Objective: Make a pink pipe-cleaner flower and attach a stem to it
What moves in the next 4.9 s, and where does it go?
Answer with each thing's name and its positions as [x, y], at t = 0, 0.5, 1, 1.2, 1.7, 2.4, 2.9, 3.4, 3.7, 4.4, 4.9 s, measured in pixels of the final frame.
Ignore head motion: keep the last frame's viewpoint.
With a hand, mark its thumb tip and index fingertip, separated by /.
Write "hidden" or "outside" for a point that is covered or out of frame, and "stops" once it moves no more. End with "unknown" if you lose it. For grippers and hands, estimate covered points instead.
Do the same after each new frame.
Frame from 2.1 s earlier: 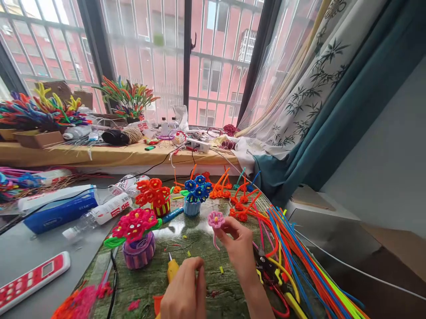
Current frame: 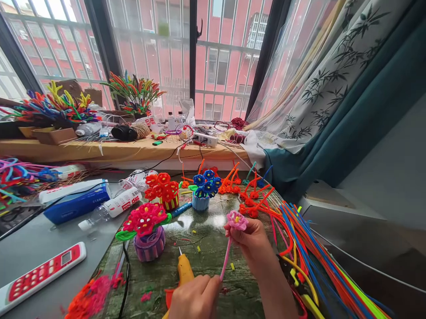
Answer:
pink pipe-cleaner flower with stem: [234, 225] [231, 220] [229, 215] [233, 215] [224, 192] [233, 191] [193, 252] [115, 237] [37, 222] [77, 206] [113, 243]
right hand: [230, 227]/[226, 228] [227, 222]/[221, 223] [218, 232]/[209, 230] [208, 252]/[201, 248] [216, 222]/[217, 236] [214, 217]/[218, 227] [201, 252]/[207, 267] [196, 267]/[191, 271] [199, 264]/[192, 268] [197, 269]/[189, 270] [197, 269]/[189, 270]

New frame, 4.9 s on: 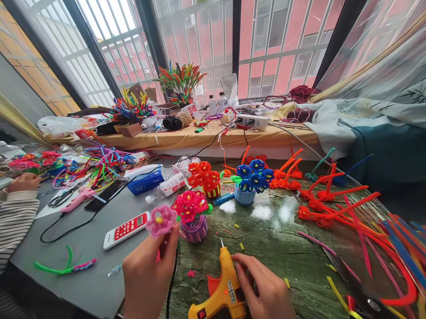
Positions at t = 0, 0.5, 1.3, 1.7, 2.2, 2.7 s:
pink pipe-cleaner flower with stem: [162, 222] [179, 230] [165, 234] [156, 245] [156, 248] [144, 242]
left hand: [178, 230]/[175, 238] [181, 244]/[183, 245] [186, 239]/[185, 248] [178, 239]/[177, 243] [125, 251]/[112, 235] [109, 245]/[113, 247]
right hand: [240, 268]/[230, 262] [239, 269]/[230, 264] [239, 271]/[230, 267] [237, 270]/[229, 267] [237, 271]/[229, 268] [237, 272]/[229, 272]

